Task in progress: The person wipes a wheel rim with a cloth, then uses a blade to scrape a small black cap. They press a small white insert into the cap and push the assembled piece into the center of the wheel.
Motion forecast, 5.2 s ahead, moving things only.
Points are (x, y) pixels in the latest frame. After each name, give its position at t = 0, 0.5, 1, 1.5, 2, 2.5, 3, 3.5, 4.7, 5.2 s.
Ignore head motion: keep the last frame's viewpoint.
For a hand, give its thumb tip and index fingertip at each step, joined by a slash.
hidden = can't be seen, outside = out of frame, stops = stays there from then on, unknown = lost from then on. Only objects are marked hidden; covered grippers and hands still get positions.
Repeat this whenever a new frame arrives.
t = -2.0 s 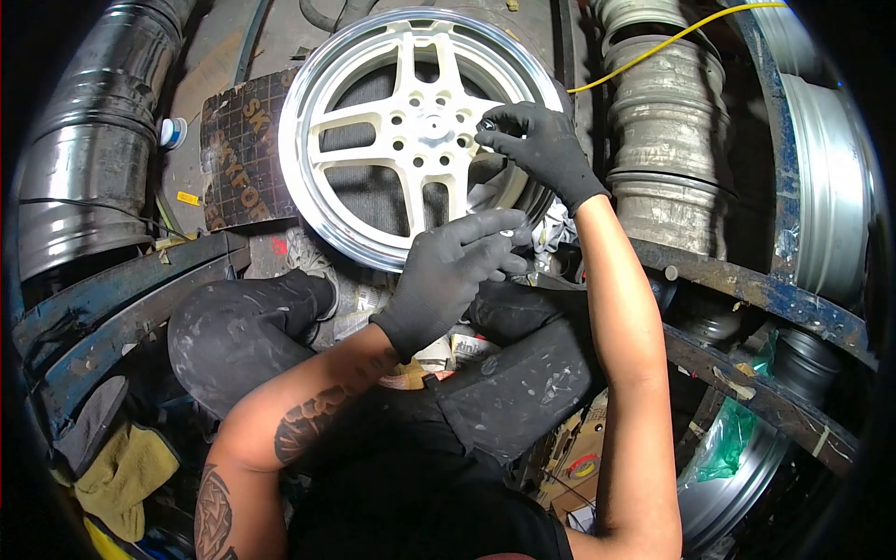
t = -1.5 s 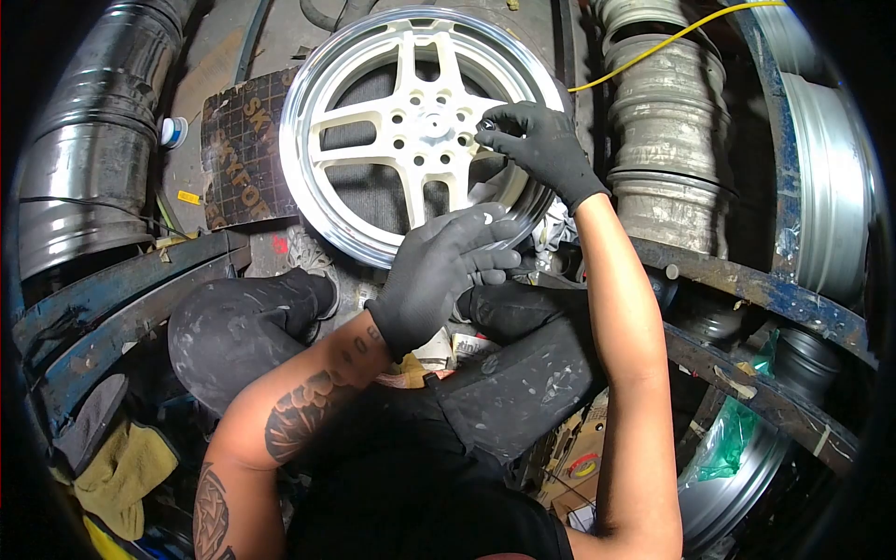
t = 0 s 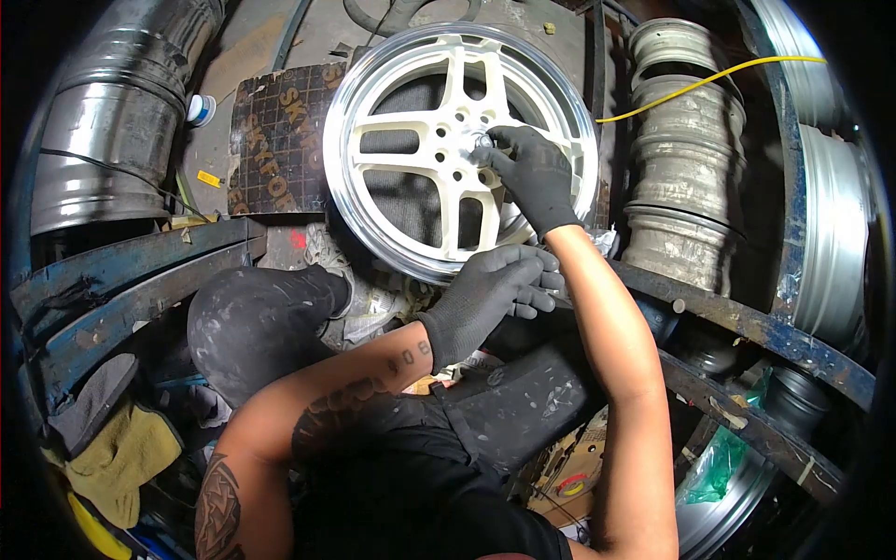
left hand: (537, 263)/(554, 270) (536, 264)/(551, 273) (544, 273)/(555, 282) (545, 280)/(555, 283) (567, 297)/(569, 298) (538, 265)/(542, 267) (556, 256)/(573, 266) (533, 244)/(564, 253) (520, 220)/(575, 268) (549, 265)/(549, 276)
right hand: (480, 156)/(494, 140) (483, 162)/(496, 130) (486, 157)/(494, 136) (539, 138)/(543, 124) (652, 227)/(642, 203) (633, 289)/(633, 254) (617, 273)/(613, 250) (585, 278)/(581, 256) (575, 284)/(576, 261) (586, 266)/(575, 259)

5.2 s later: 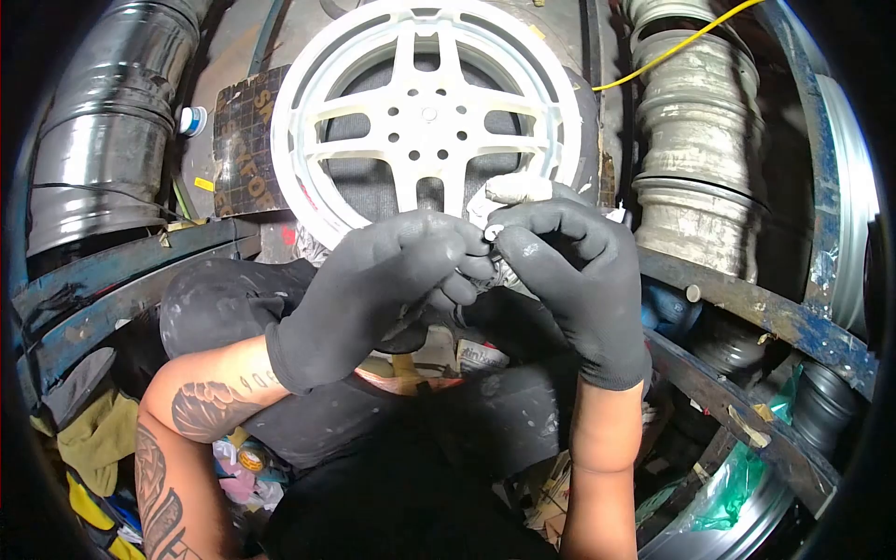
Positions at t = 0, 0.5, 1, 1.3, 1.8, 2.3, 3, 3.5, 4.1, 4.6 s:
small white round insert: (493, 232) (480, 238) (473, 243) (474, 237) (479, 247) (473, 244) hidden hidden (471, 221) (479, 232)
flat metal blade: hidden hidden hidden hidden hidden hidden hidden (582, 276) (556, 243) (556, 242)
left hand: (448, 240)/(473, 257) (455, 260)/(455, 244) (457, 242)/(467, 261) (448, 251)/(456, 250) (452, 252)/(453, 247) (470, 239)/(470, 247) (449, 173)/(460, 196) (446, 229)/(454, 226) (452, 219)/(456, 225) (456, 238)/(459, 233)
right hand: (509, 239)/(500, 231) (500, 248)/(501, 233) (505, 278)/(513, 231) (510, 256)/(506, 225) (499, 264)/(502, 247) (663, 166)/(662, 154) (579, 173)/(586, 173) (682, 218)/(613, 202) (543, 233)/(521, 199) (540, 228)/(519, 202)

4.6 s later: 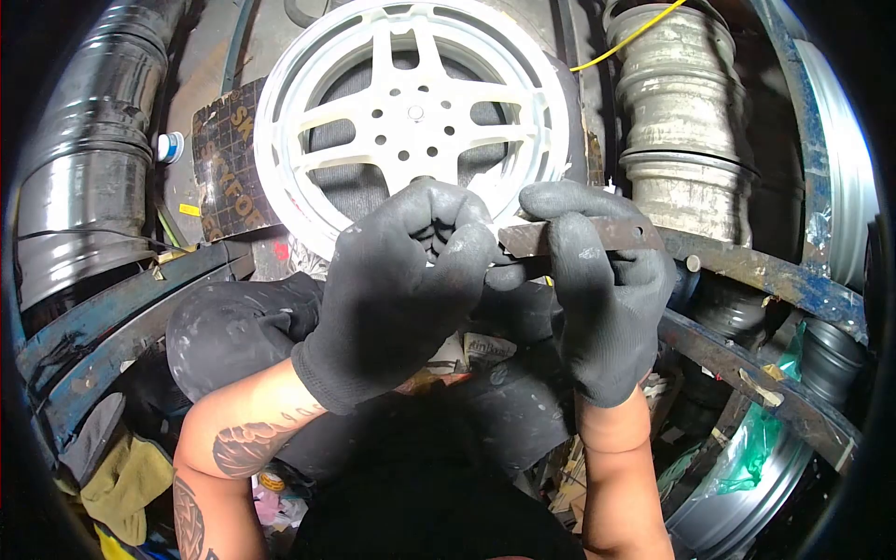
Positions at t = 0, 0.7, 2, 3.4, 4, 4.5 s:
small white round insert: (494, 231) (486, 227) (494, 228) (505, 257) (500, 252) (497, 247)
flat metal blade: (577, 235) (570, 253) (587, 252) (598, 276) (587, 279) (589, 282)
left hand: (473, 239)/(474, 234) (465, 243)/(468, 235) (480, 222)/(485, 245) (500, 289)/(513, 276) (493, 273)/(496, 258) (485, 291)/(508, 272)
right hand: (561, 224)/(536, 199) (529, 274)/(514, 235) (541, 269)/(528, 235) (539, 294)/(532, 244) (535, 315)/(514, 256) (535, 315)/(518, 254)

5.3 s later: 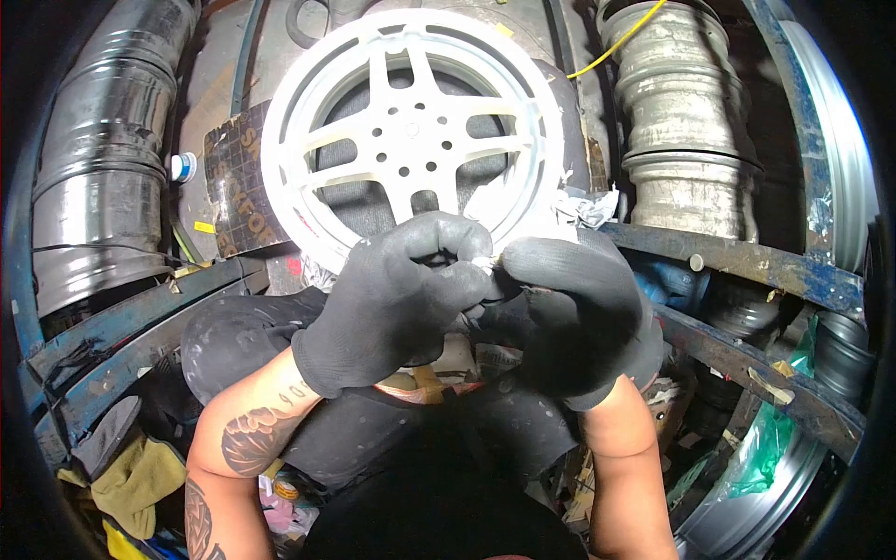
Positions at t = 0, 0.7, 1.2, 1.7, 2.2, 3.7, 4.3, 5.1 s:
small white round insert: (483, 263) (481, 264) (483, 275) (481, 273) (483, 245) (476, 222) (487, 248) hidden
left hand: (465, 311)/(489, 284) (481, 283)/(475, 261) (484, 290)/(481, 267) (487, 288)/(480, 267) (470, 269)/(469, 257) (443, 225)/(474, 223) (469, 244)/(482, 244) (484, 365)/(468, 350)
right hand: (512, 310)/(486, 261) (520, 307)/(496, 256) (520, 308)/(497, 277) (517, 309)/(500, 268) (508, 309)/(488, 270) (541, 253)/(522, 203) (515, 274)/(513, 238) (661, 194)/(664, 192)

